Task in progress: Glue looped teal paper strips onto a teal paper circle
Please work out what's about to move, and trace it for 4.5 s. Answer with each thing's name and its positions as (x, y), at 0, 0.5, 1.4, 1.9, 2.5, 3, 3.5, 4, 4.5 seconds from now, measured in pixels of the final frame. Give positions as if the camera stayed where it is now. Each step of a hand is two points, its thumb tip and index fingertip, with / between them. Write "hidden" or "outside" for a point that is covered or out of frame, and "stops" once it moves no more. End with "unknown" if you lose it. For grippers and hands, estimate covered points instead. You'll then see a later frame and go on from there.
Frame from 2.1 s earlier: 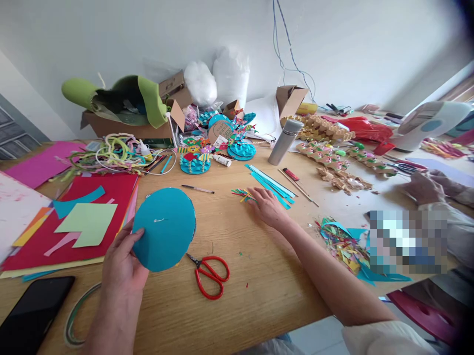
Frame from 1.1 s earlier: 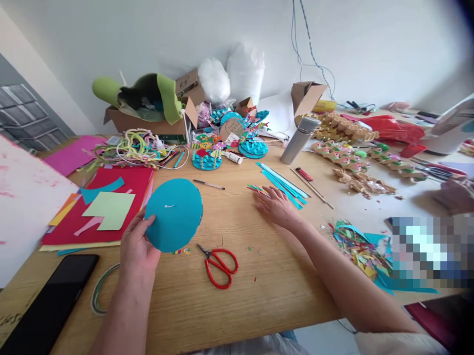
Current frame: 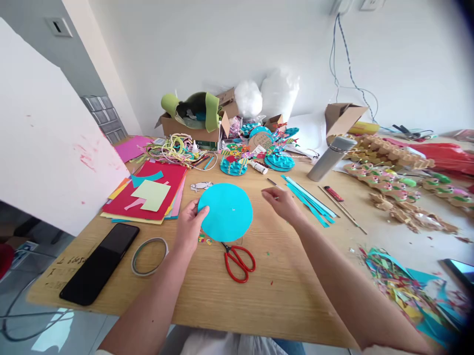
teal paper circle: (225, 212) (233, 221) (234, 222) (235, 223) (235, 224) (235, 224) (233, 218) (243, 220) (246, 217)
left hand: (212, 205)/(209, 201) (223, 215)/(220, 209) (224, 211)/(219, 205) (223, 210)/(220, 206) (220, 210)/(217, 209) (220, 211)/(218, 209) (220, 208)/(217, 207) (228, 213)/(227, 214) (236, 226)/(232, 210)
right hand: (266, 193)/(263, 193) (250, 226)/(246, 228) (276, 185)/(278, 190) (274, 165)/(272, 167) (274, 163)/(272, 163) (273, 163)/(272, 166) (269, 179)/(265, 187) (263, 211)/(262, 218) (266, 217)/(263, 220)

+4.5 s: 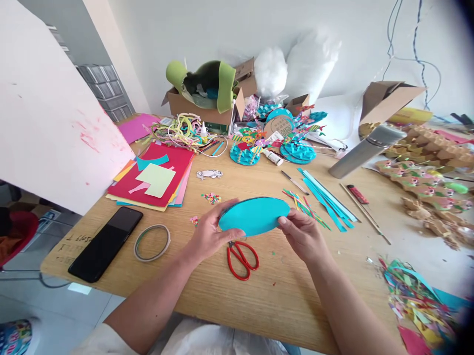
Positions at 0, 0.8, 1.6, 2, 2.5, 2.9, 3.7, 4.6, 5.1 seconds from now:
teal paper circle: (254, 216) (245, 219) (244, 226) (217, 199) (241, 228) (253, 249) (250, 249) (250, 243) (251, 252)
red-handled scissors: (241, 257) (241, 257) (241, 257) (237, 256) (283, 225) (288, 207) stops
white glue bottle: (273, 157) (273, 157) (273, 157) (273, 157) (273, 157) (273, 157) (273, 157) (273, 157) (288, 152)
left hand: (242, 226)/(239, 207) (231, 225)/(243, 216) (236, 221)/(234, 206) (203, 194)/(188, 179) (228, 211)/(223, 193) (245, 230)/(247, 215) (243, 229)/(247, 223) (240, 229)/(243, 223) (241, 231)/(248, 225)
right hand: (278, 219)/(273, 220) (266, 232)/(255, 226) (264, 225)/(259, 211) (242, 255)/(247, 257) (286, 229)/(290, 236) (270, 235)/(268, 221) (274, 238)/(267, 235) (308, 154)/(304, 157) (290, 156)/(292, 154)

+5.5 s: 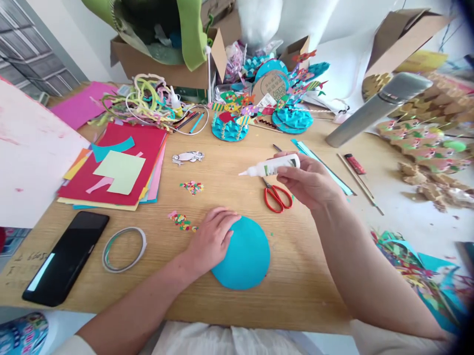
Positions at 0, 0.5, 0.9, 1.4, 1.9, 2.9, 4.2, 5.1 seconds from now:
white glue bottle: (274, 166) (261, 180) (257, 194) (248, 204) (244, 209) (251, 202) (243, 214) (242, 216)
left hand: (231, 229)/(242, 219) (234, 230)/(245, 220) (233, 232)/(241, 230) (233, 239)/(238, 236) (232, 242)/(235, 240) (228, 240)/(237, 237) (234, 259)/(234, 247) (235, 260)/(236, 244)
right hand: (277, 168)/(277, 158) (265, 171)/(260, 174) (249, 197)/(252, 191) (240, 214)/(243, 203) (232, 221)/(235, 210) (243, 204)/(251, 201) (235, 222)/(240, 213) (229, 224)/(235, 214)

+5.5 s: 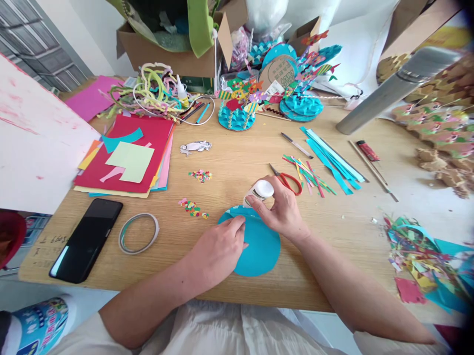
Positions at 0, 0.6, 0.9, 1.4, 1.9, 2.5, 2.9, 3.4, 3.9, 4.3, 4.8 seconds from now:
white glue bottle: (259, 193) (276, 193) (271, 194) (276, 193) (281, 195) (289, 196) (277, 197) (269, 197) (250, 201) (265, 196) (274, 194)
right hand: (248, 197)/(256, 194) (260, 198)/(269, 194) (259, 198)/(269, 194) (266, 198)/(276, 194) (270, 201)/(283, 197) (274, 203)/(285, 199) (269, 207)/(275, 196) (257, 209)/(262, 198) (245, 209)/(249, 198) (251, 206)/(258, 198) (261, 207)/(267, 196)

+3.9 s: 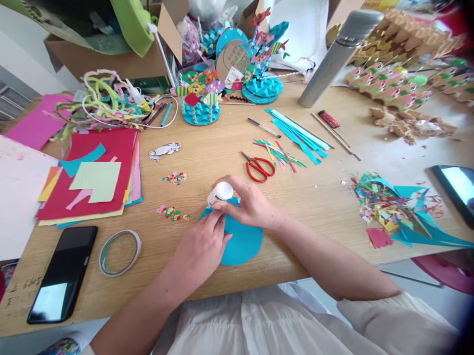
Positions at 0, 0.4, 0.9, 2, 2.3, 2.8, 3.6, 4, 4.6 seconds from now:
white glue bottle: (221, 194) (234, 185) (242, 182) (251, 185) (247, 182) (219, 193) (222, 192) (248, 177) (256, 183)
left hand: (229, 230)/(229, 216) (229, 231)/(229, 217) (230, 230)/(229, 218) (229, 230)/(228, 217) (231, 231)/(229, 218) (233, 237)/(227, 221) (234, 240)/(227, 226) (232, 238)/(227, 224) (232, 232)/(226, 218)
right hand: (216, 203)/(220, 191) (222, 199)/(228, 189) (230, 197)/(237, 185) (246, 198)/(251, 190) (239, 196)/(244, 186) (211, 206)/(213, 195) (216, 200)/(218, 189) (238, 184)/(246, 180) (247, 189)/(257, 185)

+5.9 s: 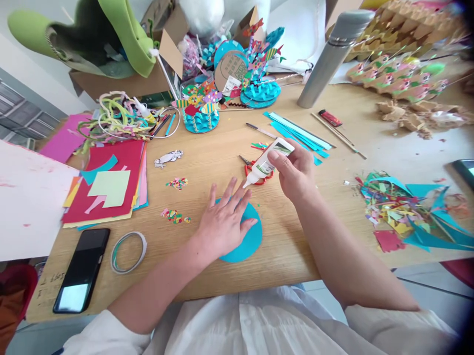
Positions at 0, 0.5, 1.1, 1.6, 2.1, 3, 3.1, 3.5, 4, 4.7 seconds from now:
white glue bottle: (268, 162) (276, 158) (282, 154) (284, 154) (275, 159) (244, 175) (249, 174) (251, 175) (255, 179) (248, 176)
left hand: (252, 220)/(249, 194) (239, 201)/(230, 179) (242, 210)/(235, 186) (236, 208)/(248, 192) (234, 202)/(247, 197) (231, 201)/(241, 202) stops
right hand: (268, 153)/(267, 155) (280, 145)/(276, 153) (290, 138)/(284, 148) (293, 137)/(282, 146) (275, 147)/(275, 155) (235, 186)/(246, 179) (235, 184)/(247, 178) (241, 183)/(253, 179) (247, 191)/(256, 183) (239, 188)/(245, 179)

